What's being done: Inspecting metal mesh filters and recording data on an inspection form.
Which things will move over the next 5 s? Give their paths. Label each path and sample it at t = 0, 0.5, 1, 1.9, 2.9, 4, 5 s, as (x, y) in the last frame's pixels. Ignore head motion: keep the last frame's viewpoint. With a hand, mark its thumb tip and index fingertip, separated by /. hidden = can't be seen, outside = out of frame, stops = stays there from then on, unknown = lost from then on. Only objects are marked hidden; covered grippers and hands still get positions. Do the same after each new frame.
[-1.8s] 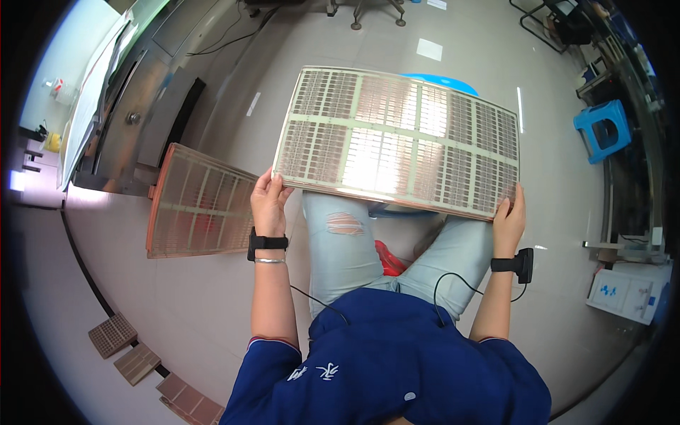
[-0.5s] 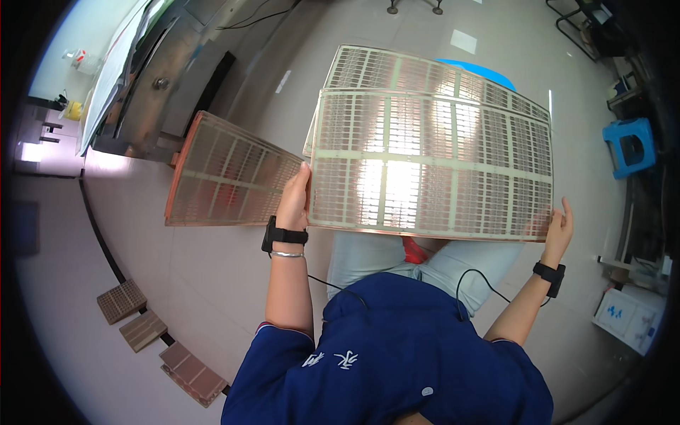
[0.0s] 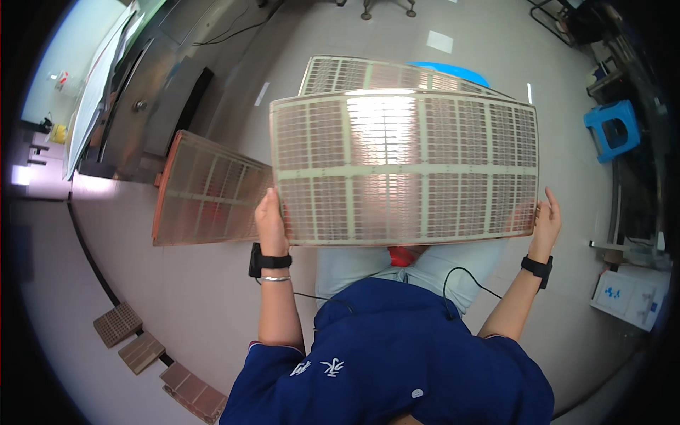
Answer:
copper and green grid panel: (409, 168) (408, 174) (409, 176) (413, 177) (413, 111) (407, 165) (413, 170)
left hand: (270, 189)/(287, 190) (249, 196)/(264, 196) (245, 199)/(259, 207) (249, 199)/(261, 208) (355, 193)/(372, 164) (354, 206)/(363, 193) (353, 220)/(352, 196)
right hand: (546, 201)/(547, 189) (547, 191)/(538, 187) (547, 191)/(539, 188) (546, 192)/(536, 189) (519, 205)/(510, 182) (496, 218)/(488, 208) (505, 214)/(490, 199)

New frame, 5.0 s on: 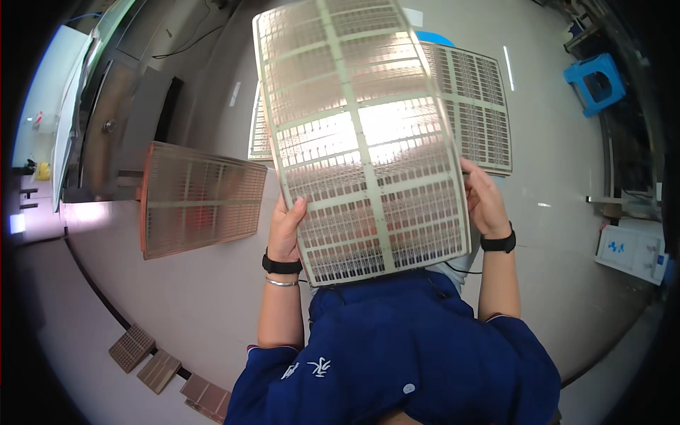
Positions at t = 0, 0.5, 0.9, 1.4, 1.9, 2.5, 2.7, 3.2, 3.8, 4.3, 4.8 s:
copper and green grid panel: (359, 138) (407, 121) (418, 81) (391, 133) (393, 148) (412, 146) (411, 147) (398, 155) (402, 199) (414, 164) (428, 169)
left hand: (302, 198)/(303, 175) (258, 175)/(306, 151) (309, 184)/(314, 160) (246, 190)/(257, 183) (232, 193)/(248, 188) (233, 192)/(239, 185) (234, 191)/(243, 188) (237, 189)/(242, 187) (201, 208)/(194, 191) (252, 179)/(250, 154) (295, 190)/(291, 155)
right hand: (474, 172)/(456, 158) (496, 137)/(478, 123) (492, 148)/(481, 125) (563, 164)/(553, 143) (534, 154)/(522, 145) (536, 155)/(524, 144) (537, 156)/(523, 143) (529, 162)/(520, 148) (576, 166)/(574, 150) unknown

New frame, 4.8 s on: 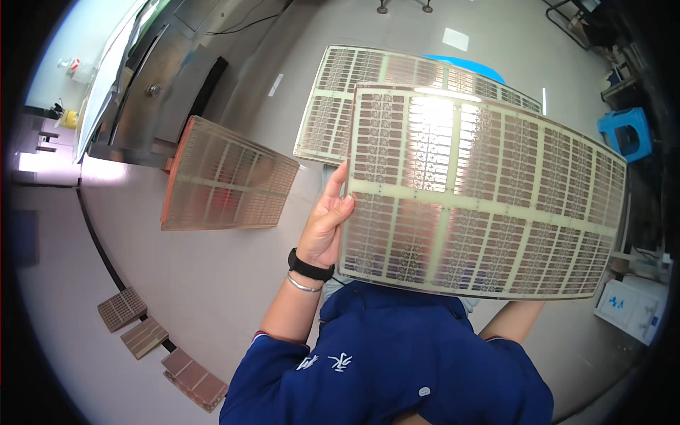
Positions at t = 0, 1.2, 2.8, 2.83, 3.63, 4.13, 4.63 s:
copper and green grid panel: (480, 202) (496, 183) (488, 171) (479, 168) (411, 171) (405, 166) (382, 182)
left hand: (352, 198)/(349, 161) (380, 258)/(388, 248) (369, 219)/(385, 209) (357, 215)/(374, 204) (265, 205)/(271, 200) (262, 208)/(268, 206) (264, 213)/(275, 202)

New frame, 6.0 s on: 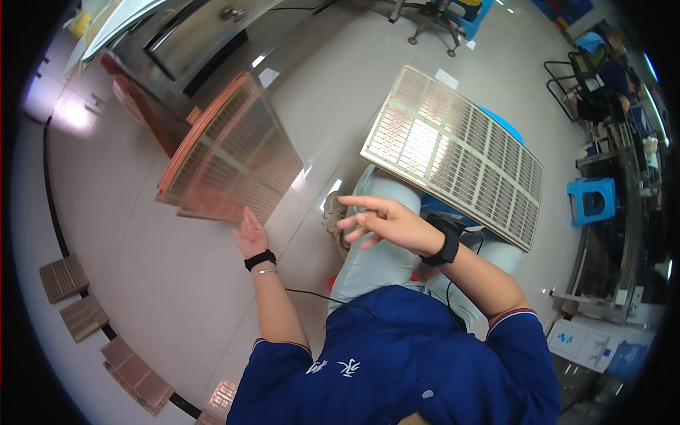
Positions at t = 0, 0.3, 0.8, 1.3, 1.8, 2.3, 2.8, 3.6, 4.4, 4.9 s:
copper and green grid panel: (459, 149) (459, 149) (461, 150) (459, 149) (476, 157) (476, 157) (476, 157) (455, 146) (440, 169) (444, 165)
left hand: (237, 224)/(243, 212) (295, 180)/(301, 169) (368, 150)/(362, 133) (360, 147)/(354, 134) (295, 114)/(292, 99) (312, 80)/(316, 60) (365, 124)/(372, 112) (334, 179)/(331, 171) (334, 191)/(334, 190) (356, 254)/(354, 247)
right hand: (360, 217)/(344, 199) (450, 211)/(439, 197) (525, 243)/(532, 232) (524, 231)/(530, 221) (547, 229)/(553, 218) (562, 222)/(566, 212) (588, 205)/(593, 191) (488, 166)/(488, 149) (494, 188)/(490, 172) (495, 188)/(491, 169)

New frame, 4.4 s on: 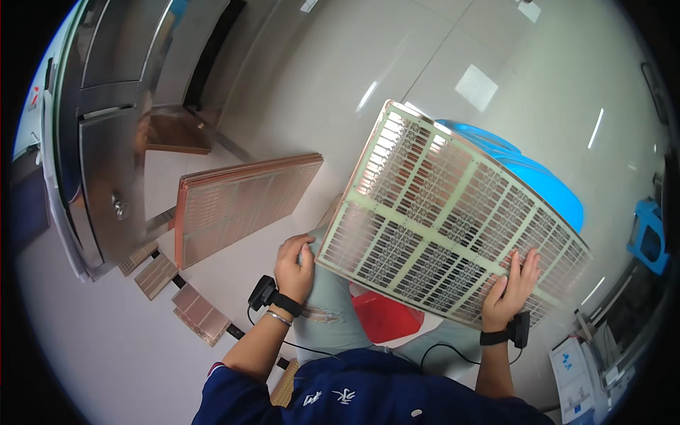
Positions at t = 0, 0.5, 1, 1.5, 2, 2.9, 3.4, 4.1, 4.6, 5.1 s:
copper and green grid panel: (446, 228) (454, 225) (420, 261) (420, 261) (420, 261) (420, 261) (412, 240) (459, 267) (452, 260) (452, 260)
stack of inspection forms: (58, 181) (58, 181) (58, 181) (67, 180) (69, 174) (63, 213) stops
white pen-shaped tool: hidden hidden (52, 94) (52, 94) hidden (559, 236) (555, 334) (465, 387) (409, 369) (404, 330)
left hand: (305, 247)/(309, 242) (329, 300)/(330, 290) (119, 287)/(130, 264) (120, 277)/(125, 264) (122, 279)/(127, 265) (277, 252)/(284, 240) (313, 245)/(311, 231) (332, 227)/(328, 218) (315, 236)/(323, 219) (290, 238)/(302, 225)
right hand: (508, 277)/(517, 251) (513, 273)/(522, 245) (506, 183)/(487, 103) unknown

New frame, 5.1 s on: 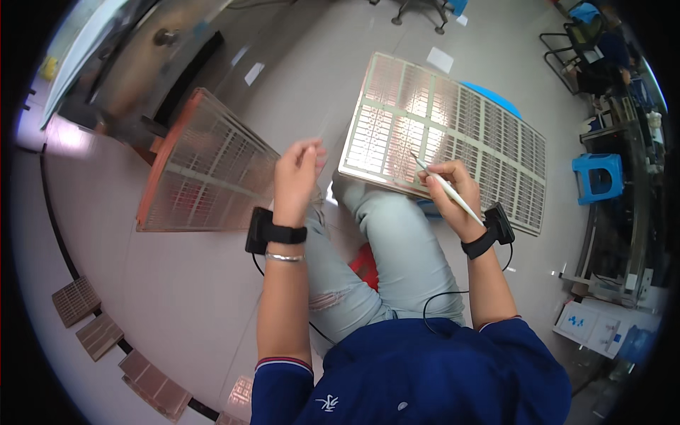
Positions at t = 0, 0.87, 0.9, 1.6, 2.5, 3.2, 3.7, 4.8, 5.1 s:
copper and green grid panel: (446, 136) (432, 131) (432, 131) (431, 129) hidden (433, 133) (429, 127) stops
white pen-shaped tool: (448, 189) (424, 193) (423, 193) (419, 194) (420, 196) (413, 196) (404, 151) (452, 153) (433, 184)
left hand: (314, 148)/(322, 141) (363, 116)/(354, 117) (363, 116)/(354, 117) (365, 119)/(354, 111) unknown
right hand: (429, 179)/(431, 170) (414, 197)/(406, 182) (413, 197)/(405, 180) (412, 192)/(401, 178) (414, 194)/(402, 181) (408, 198)/(395, 179) (423, 184)/(406, 160) (431, 147)/(425, 135) (413, 180)/(411, 169)

